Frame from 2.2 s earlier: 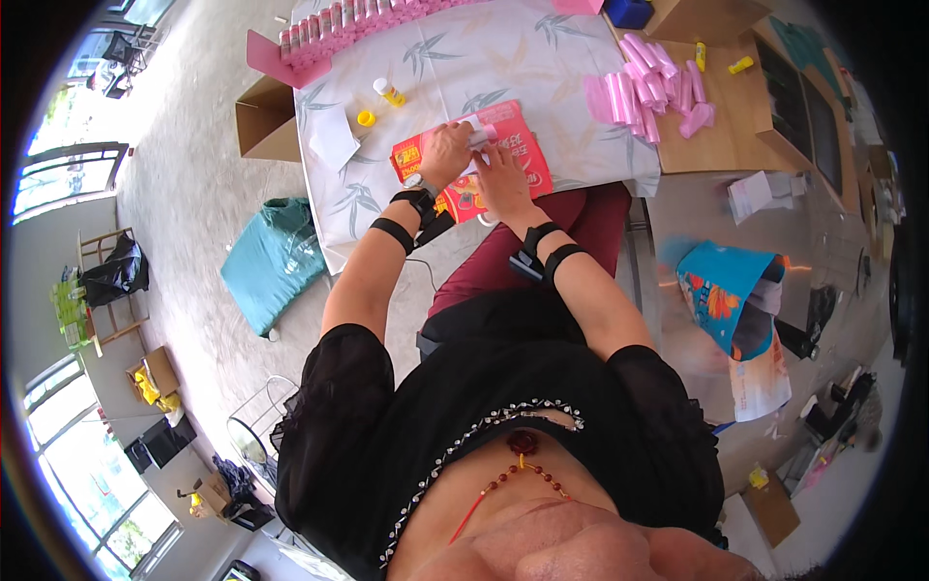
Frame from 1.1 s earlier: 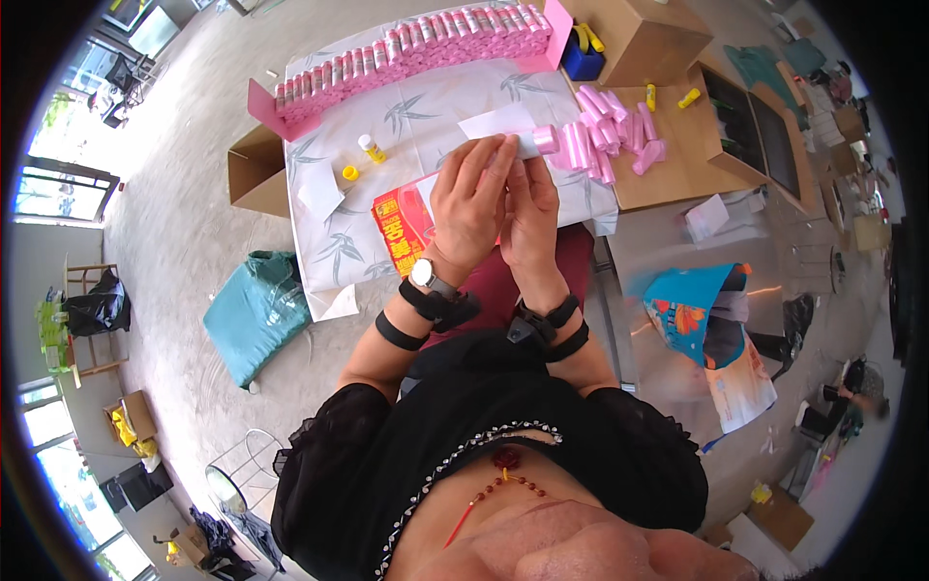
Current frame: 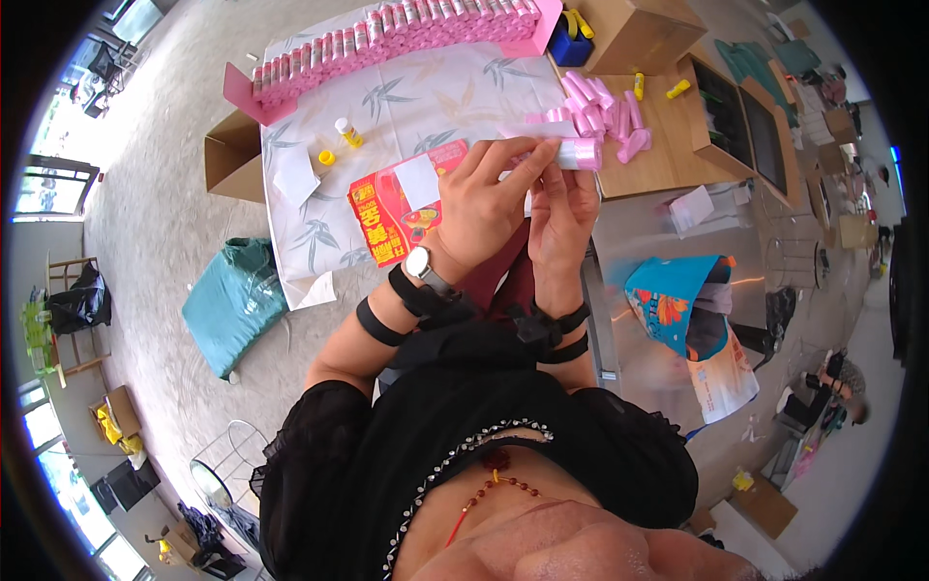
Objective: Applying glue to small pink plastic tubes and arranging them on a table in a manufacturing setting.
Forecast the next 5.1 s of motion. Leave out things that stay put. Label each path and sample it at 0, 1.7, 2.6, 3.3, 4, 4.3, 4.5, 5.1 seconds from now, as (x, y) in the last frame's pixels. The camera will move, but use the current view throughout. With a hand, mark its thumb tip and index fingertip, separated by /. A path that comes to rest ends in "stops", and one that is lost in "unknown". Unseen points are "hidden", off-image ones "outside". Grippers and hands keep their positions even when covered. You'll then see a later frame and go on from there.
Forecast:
pink plastic roll: (555, 154) (564, 160) (573, 152) (570, 155) (573, 143) stops
printed paper label with white back: (552, 141) (569, 154) (578, 145) (576, 148) (576, 138) stops
left hand: (525, 175)/(556, 140) (538, 171)/(565, 151) (547, 159)/(577, 140) (547, 163)/(576, 143) (556, 151)/(562, 134) (559, 149)/(559, 133) (554, 146)/(551, 129) (556, 145)/(542, 126)
right hand: (551, 170)/(558, 141) (561, 172)/(569, 143) (574, 161)/(576, 137) (573, 164)/(573, 142) (571, 149)/(572, 130) (571, 146)/(571, 128) (565, 143)/(565, 127) (574, 145)/(569, 126)

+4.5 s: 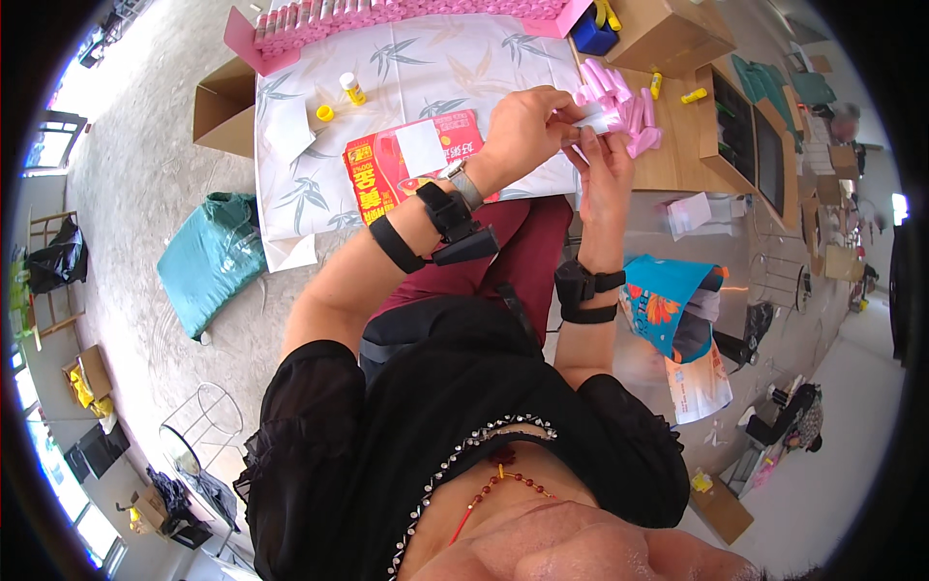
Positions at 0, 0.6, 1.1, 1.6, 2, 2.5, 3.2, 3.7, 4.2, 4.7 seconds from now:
pink plastic roll: (591, 126) (590, 129) (580, 141) (559, 158) (551, 179) (540, 188) (530, 177) (520, 145) (506, 142) (475, 124)
printed paper label with white back: (595, 122) (596, 125) (588, 137) (564, 156) (554, 178) (543, 187) (534, 178) (520, 145) (507, 142) (478, 127)
left hand: (575, 131)/(574, 114) (579, 131)/(567, 109) (563, 149)/(563, 132) (540, 179)/(547, 150) (529, 196)/(531, 165) (521, 200)/(523, 170) (506, 199)/(509, 166) (499, 157)/(503, 116) (513, 134)/(493, 98) (460, 107)/(464, 93)
right hand: (587, 130)/(587, 114) (596, 134)/(593, 114) (590, 149)/(584, 120) (567, 168)/(579, 130) (566, 193)/(579, 161) (560, 206)/(559, 173) (544, 201)/(574, 147) (529, 181)/(549, 150) (520, 172)/(528, 151) (509, 146)/(501, 131)

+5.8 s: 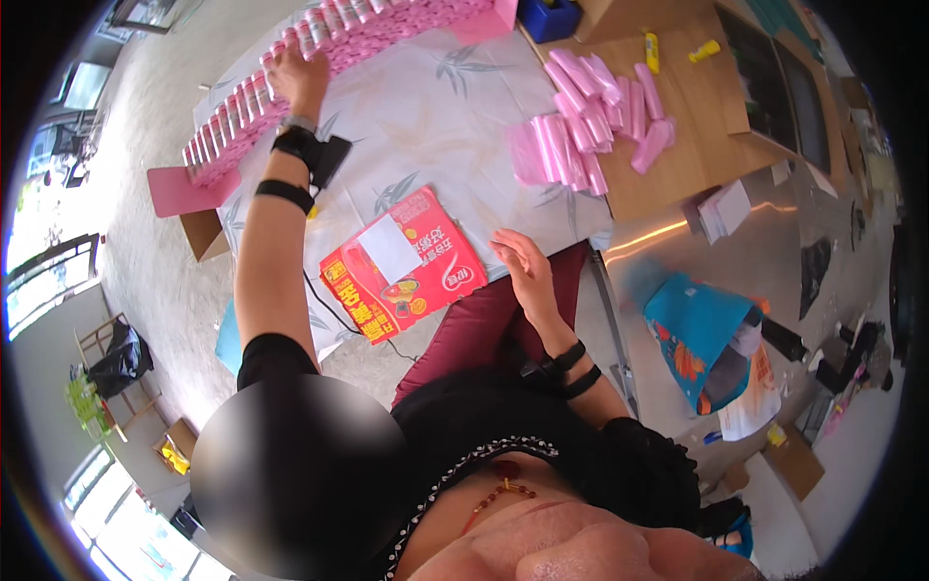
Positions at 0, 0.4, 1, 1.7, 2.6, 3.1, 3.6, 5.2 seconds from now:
pink plastic roll: hidden (565, 96) (550, 110) (413, 282) (396, 324) (392, 318) (399, 247) (407, 252)
left hand: (320, 54)/(298, 46) (554, 100)/(578, 86) (521, 127)/(511, 103) (404, 315)/(383, 300) (369, 340)/(361, 330) (388, 330)/(378, 312) (389, 261)/(387, 245) (408, 264)/(403, 250)
right hand: (505, 249)/(501, 232) (503, 262)/(498, 246) (527, 236)/(527, 211) (408, 306)/(396, 275) (414, 323)/(398, 308) (427, 310)/(404, 295) (413, 238)/(409, 233) (413, 236)/(404, 228)

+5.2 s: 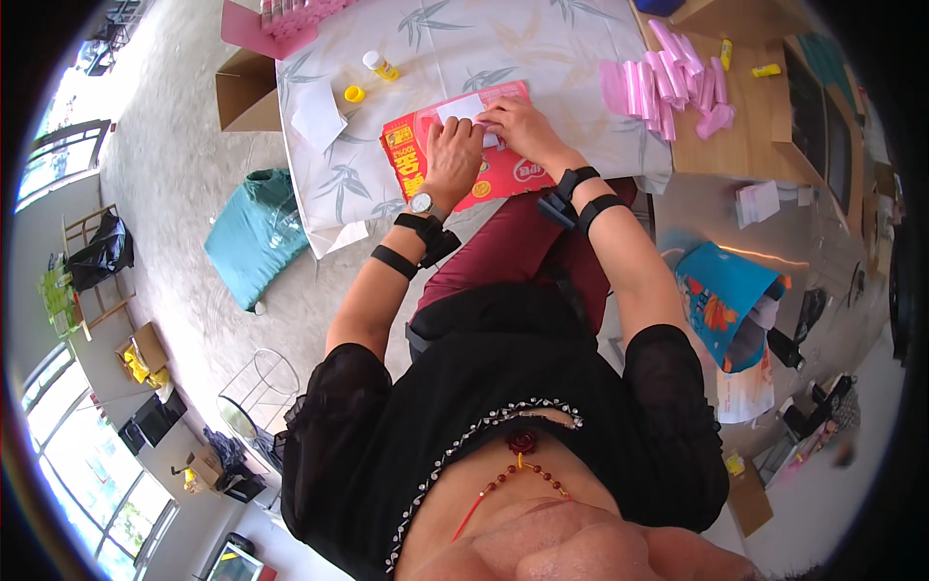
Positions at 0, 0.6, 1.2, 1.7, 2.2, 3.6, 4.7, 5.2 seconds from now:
pink plastic roll: (479, 139) (474, 133) (470, 127) (469, 125) (460, 128) (470, 110) (482, 117) (590, 148)
printed paper label with white back: (463, 113) (463, 113) (470, 119) (469, 117) (464, 115) (472, 109) (476, 109) (587, 142)
left hand: (476, 152)/(478, 135) (467, 146)/(465, 138) (462, 128)/(451, 121) (461, 127)/(451, 122) (462, 123)/(450, 120) (466, 119)/(471, 102) (470, 137)/(463, 108) (575, 186)/(613, 149)
right hand: (490, 126)/(482, 117) (494, 127)/(479, 117) (499, 124)/(484, 109) (498, 123)/(484, 108) (489, 129)/(474, 116) (475, 150)/(476, 124) (487, 139)/(478, 123) (601, 164)/(593, 143)

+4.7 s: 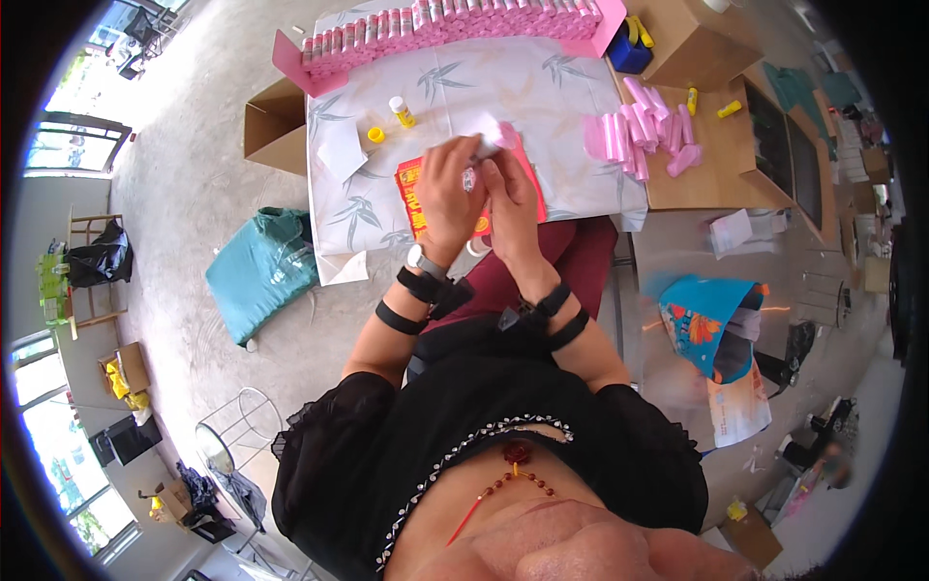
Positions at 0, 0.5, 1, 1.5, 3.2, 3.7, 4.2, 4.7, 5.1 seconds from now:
pink plastic roll: (486, 147) (569, 160) (585, 163) (599, 168) (602, 163) (605, 165) (608, 164) (609, 165) (609, 157)
printed paper label with white back: (483, 134) (563, 144) (582, 150) (605, 162) (601, 153) (605, 154) (610, 156) stops
left hand: (476, 162)/(473, 136) (559, 189)/(583, 151) (567, 188)/(596, 156) (572, 181)/(599, 160) (591, 186)/(613, 154) (591, 185)/(621, 157) (583, 170)/(612, 153) (584, 170)/(615, 153) (592, 160)/(607, 143)
right hand: (489, 165)/(482, 153) (579, 176)/(572, 161) (588, 182)/(590, 161) (599, 180)/(602, 154) (600, 173)/(609, 152) (606, 178)/(612, 157) (606, 173)/(609, 153) (607, 171)/(609, 151) (607, 162)/(607, 148)

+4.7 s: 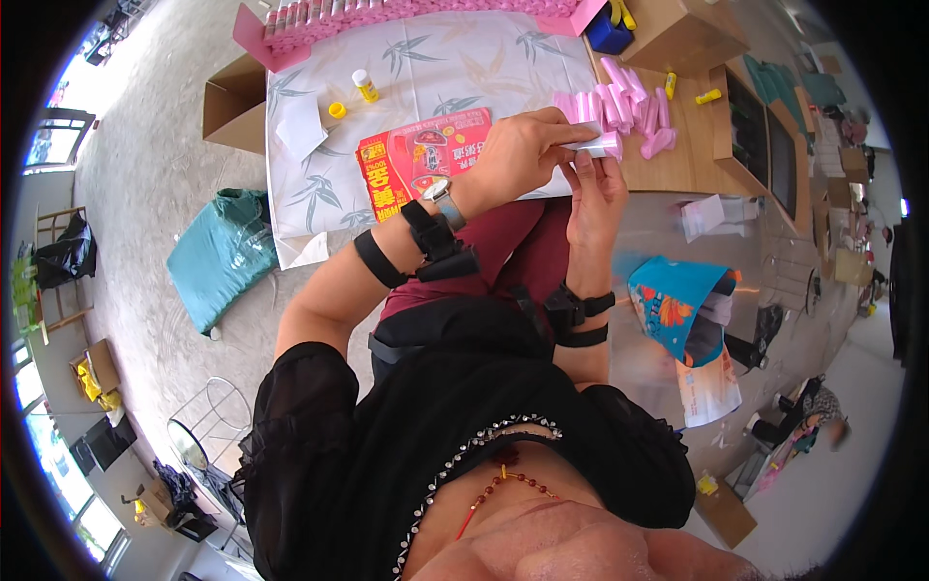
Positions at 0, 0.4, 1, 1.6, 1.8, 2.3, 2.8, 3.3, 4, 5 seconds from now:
pink plastic roll: (586, 145) (586, 137) (580, 132) (576, 129) (574, 131) (573, 138) (580, 141) (576, 153) (547, 180) (527, 182)
printed paper label with white back: (589, 141) (590, 134) (587, 129) (582, 126) (580, 126) (577, 131) (586, 137) (586, 149) (547, 179) (530, 182)
left hand: (559, 150)/(593, 134) (568, 140)/(585, 123) (569, 135)/(576, 119) (568, 133)/(569, 116) (566, 139)/(566, 121) (567, 136)/(562, 110) (572, 148)/(567, 132) (560, 161)/(561, 148) (536, 199)/(545, 167) (502, 199)/(476, 170)
right hand: (583, 152)/(586, 132) (584, 142)/(584, 128) (581, 138)/(580, 127) (577, 134)/(575, 124) (576, 137)/(574, 123) (578, 140)/(575, 125) (590, 148)/(586, 131) (579, 160)/(583, 134) (564, 198)/(567, 164) (543, 202)/(567, 164)

